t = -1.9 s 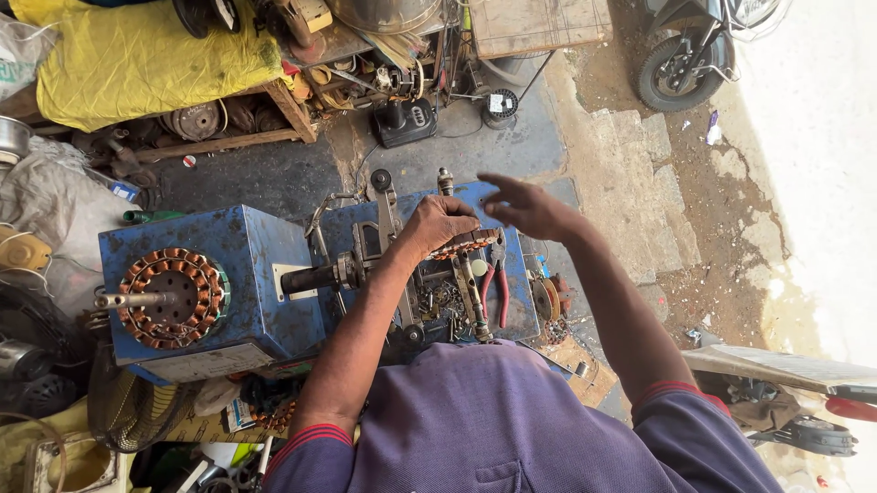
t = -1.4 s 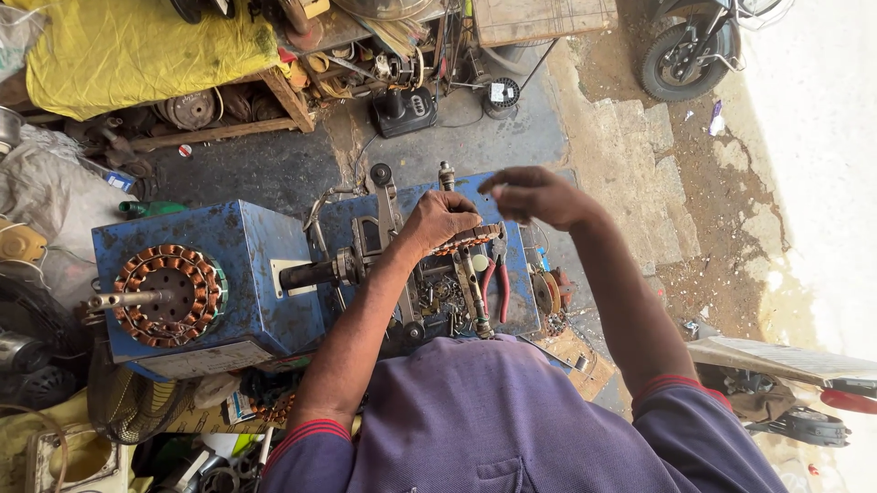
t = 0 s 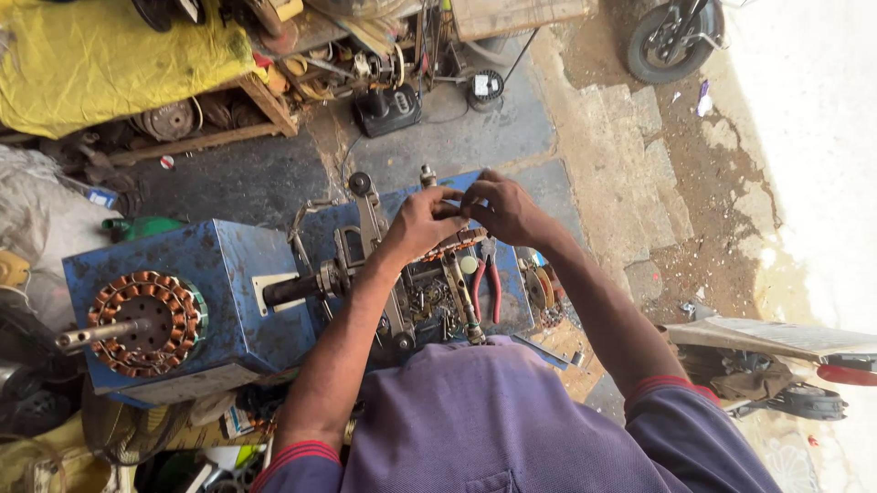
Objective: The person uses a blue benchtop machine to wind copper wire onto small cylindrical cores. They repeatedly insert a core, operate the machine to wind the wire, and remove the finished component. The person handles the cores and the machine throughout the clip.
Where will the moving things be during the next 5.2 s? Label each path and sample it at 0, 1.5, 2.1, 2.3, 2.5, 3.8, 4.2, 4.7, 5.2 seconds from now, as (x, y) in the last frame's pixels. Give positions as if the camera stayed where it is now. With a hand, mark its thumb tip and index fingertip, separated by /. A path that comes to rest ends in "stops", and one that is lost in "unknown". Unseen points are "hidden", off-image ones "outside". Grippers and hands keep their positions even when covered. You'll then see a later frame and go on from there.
small white insulation paper piece: hidden hidden hidden (403, 313) (403, 323) (458, 296) (458, 286) (454, 293) (422, 245)
left hand: (460, 220)/(461, 199) (399, 258)/(399, 243) (399, 338)/(391, 323) (410, 327)/(402, 322) (405, 332)/(399, 330) (453, 298)/(448, 289) (455, 291)/(454, 283) (449, 305)/(449, 292) (418, 246)/(418, 235)
right hand: (466, 213)/(465, 208) (487, 313)/(485, 302) (495, 322)/(492, 314) (487, 319)/(486, 305) (476, 305)/(475, 284) (466, 297)/(464, 288) (466, 285)/(467, 280) (457, 304)/(459, 295) (456, 285)/(480, 227)

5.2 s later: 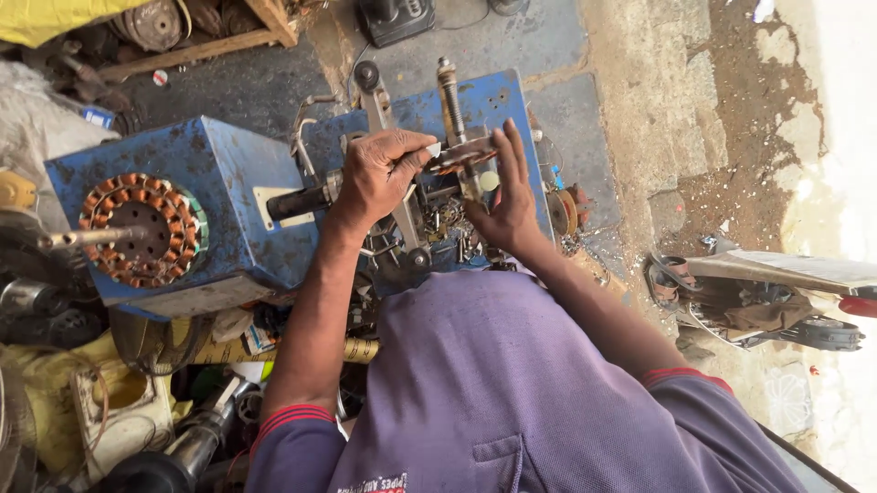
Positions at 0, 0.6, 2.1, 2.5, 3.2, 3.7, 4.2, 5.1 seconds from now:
small white insulation paper piece: (433, 149) (471, 135) hidden hidden hidden hidden hidden hidden
left hand: (428, 150)/(429, 138) (466, 135)/(473, 131) (474, 124)/(482, 112) (477, 150)/(491, 104) (476, 150)/(490, 107) (452, 165)/(453, 117) (446, 177)/(442, 140) (452, 133)/(453, 120)
right hand: (469, 201)/(498, 132) (466, 197)/(513, 126) (471, 178)/(514, 122) (489, 156)/(505, 122) (485, 159)/(504, 122) (465, 177)/(501, 128) (473, 190)/(512, 130) (460, 202)/(515, 136)

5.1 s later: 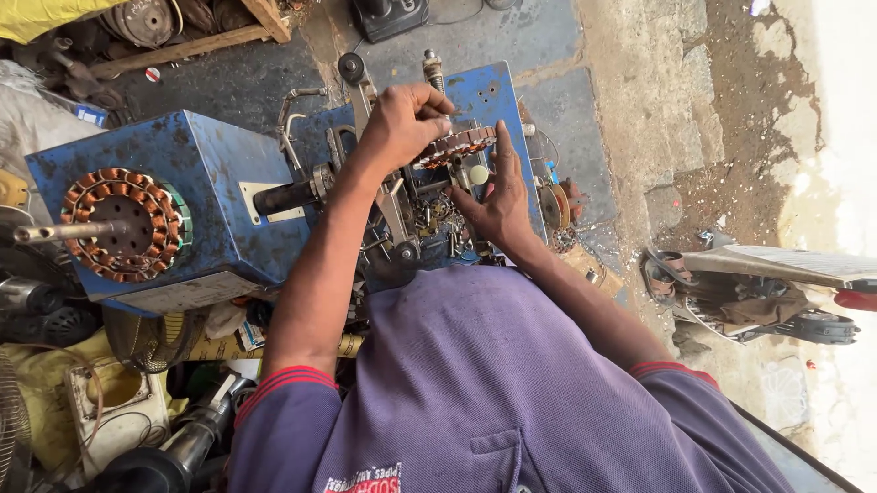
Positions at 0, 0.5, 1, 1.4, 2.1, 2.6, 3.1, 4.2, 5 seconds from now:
copper-wound stator core with white slot liners: (456, 147) (449, 158) (460, 148) (458, 150) (460, 137) (460, 137) (460, 137) (446, 136) (442, 136)
small white insulation paper piece: hidden hidden hidden hidden hidden (457, 161) (462, 160) (456, 112) (447, 115)
left hand: (444, 120)/(445, 107) (434, 95)/(434, 89) (399, 264)/(396, 252) (402, 249)/(396, 244) (402, 270)/(396, 263) (453, 167)/(455, 153) (459, 170)/(458, 159) (444, 106)/(455, 104) (436, 111)/(453, 113)
right hand: (453, 190)/(508, 122) (472, 161)/(479, 124) (476, 160)/(493, 109) (477, 168)/(502, 112) (467, 173)/(480, 136) (465, 172)/(460, 166) (468, 173)/(466, 163) (493, 104)/(467, 107) (485, 103)/(458, 112)

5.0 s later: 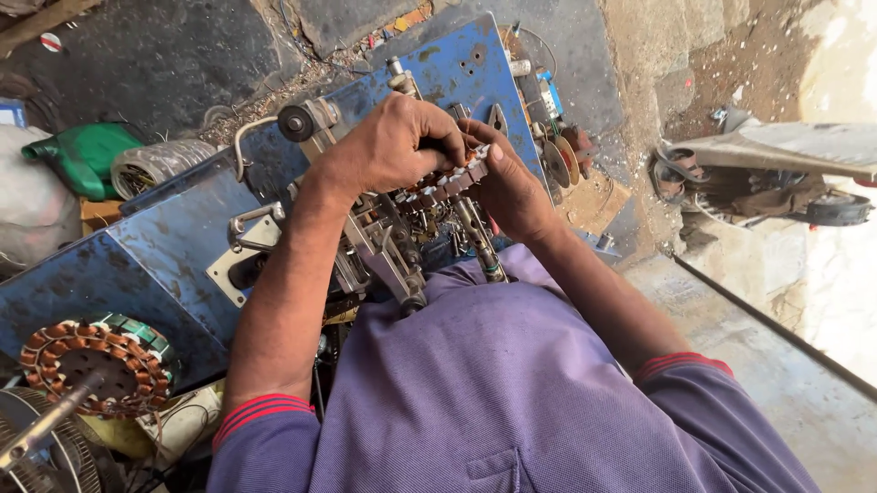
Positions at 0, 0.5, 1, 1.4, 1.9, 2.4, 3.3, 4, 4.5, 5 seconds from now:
copper-wound stator core with white slot liners: (447, 178) (450, 179) (453, 182) (456, 180) (462, 195) (453, 197) (452, 170) (462, 209) (457, 224) (471, 181)
small white insulation paper piece: (452, 164) (446, 167) (450, 168) (460, 168) (453, 168) (446, 167) hidden (472, 162) (466, 177) (467, 161)
left hand: (437, 157)/(459, 159) (438, 157)/(452, 156) (434, 155)/(447, 154) (448, 159)/(456, 158) (444, 170)/(453, 162) (444, 174)/(454, 162) (427, 170)/(422, 156) (480, 181)/(481, 143) (478, 200)/(469, 169) (456, 150)/(468, 149)
right hand: (499, 147)/(459, 123) (485, 186)/(472, 121) (469, 139)/(465, 143) (478, 130)/(474, 139) (481, 150)/(481, 159) (480, 148)/(482, 157) (458, 158)/(451, 138) (479, 153)/(482, 153) (481, 169)/(477, 168) (496, 193)/(501, 145)

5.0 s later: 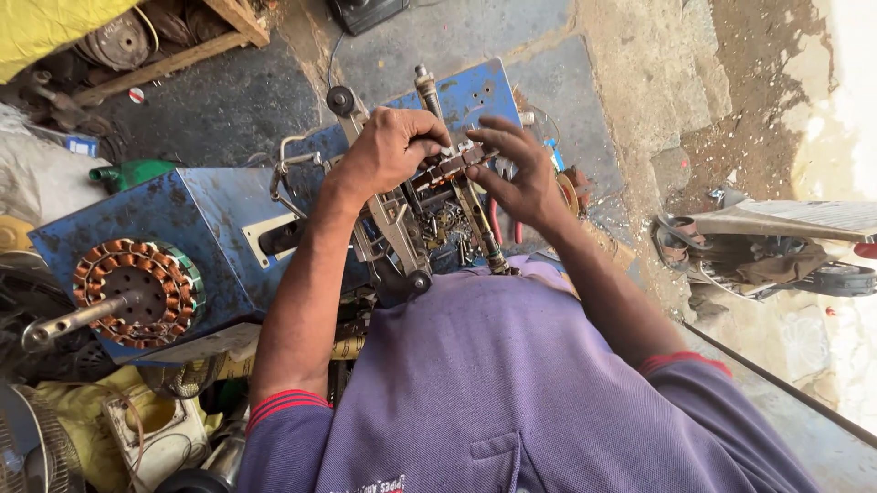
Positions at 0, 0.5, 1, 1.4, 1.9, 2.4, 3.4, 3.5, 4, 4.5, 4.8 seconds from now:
copper-wound stator core with white slot liners: (449, 166) (459, 158) (460, 156) (459, 184) (457, 177) (455, 169) (451, 155) (449, 152) (441, 151) (452, 174) (466, 173)
small white insulation paper piece: (447, 151) hidden hidden hidden hidden hidden hidden hidden (448, 117) hidden hidden
left hand: (438, 141)/(447, 141) (453, 134)/(464, 133) (454, 136)/(463, 132) (448, 162)/(452, 154) (445, 168)/(454, 164) (441, 154)/(452, 147) (426, 153)/(425, 140) (428, 150)/(425, 125) (443, 143)/(446, 114) (438, 156)/(438, 145) (448, 174)/(447, 166)
right hand: (469, 173)/(473, 131) (458, 198)/(492, 110) (464, 195)/(489, 118) (468, 199)/(467, 158) (450, 211)/(461, 144) (452, 203)/(472, 130) (473, 104)/(470, 101) (480, 100)/(479, 91) (457, 132)/(451, 104) (471, 178)/(461, 173) (459, 196)/(469, 168)

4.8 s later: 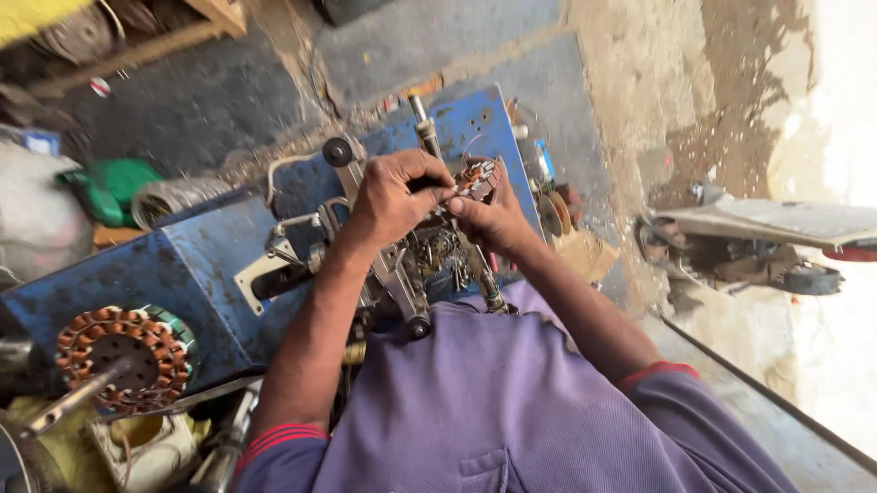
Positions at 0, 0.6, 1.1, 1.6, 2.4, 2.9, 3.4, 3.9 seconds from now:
copper-wound stator core with white slot liners: (463, 188) (470, 223) (474, 240) (476, 248) (486, 226) (488, 230) (462, 210) (460, 211)
left hand: (445, 192)/(444, 183) (475, 223)/(475, 212) (473, 242)/(487, 234) (478, 242)/(489, 237) (469, 234)/(483, 228) (479, 278)/(484, 235) (422, 215)/(427, 199) (418, 231)/(403, 175)
right hand: (456, 213)/(463, 176) (506, 244)/(451, 177) (518, 269)/(450, 179) (524, 272)/(451, 186) (516, 267)/(470, 160) (505, 256)/(485, 162) (459, 225)/(480, 181) (458, 223)/(471, 185)

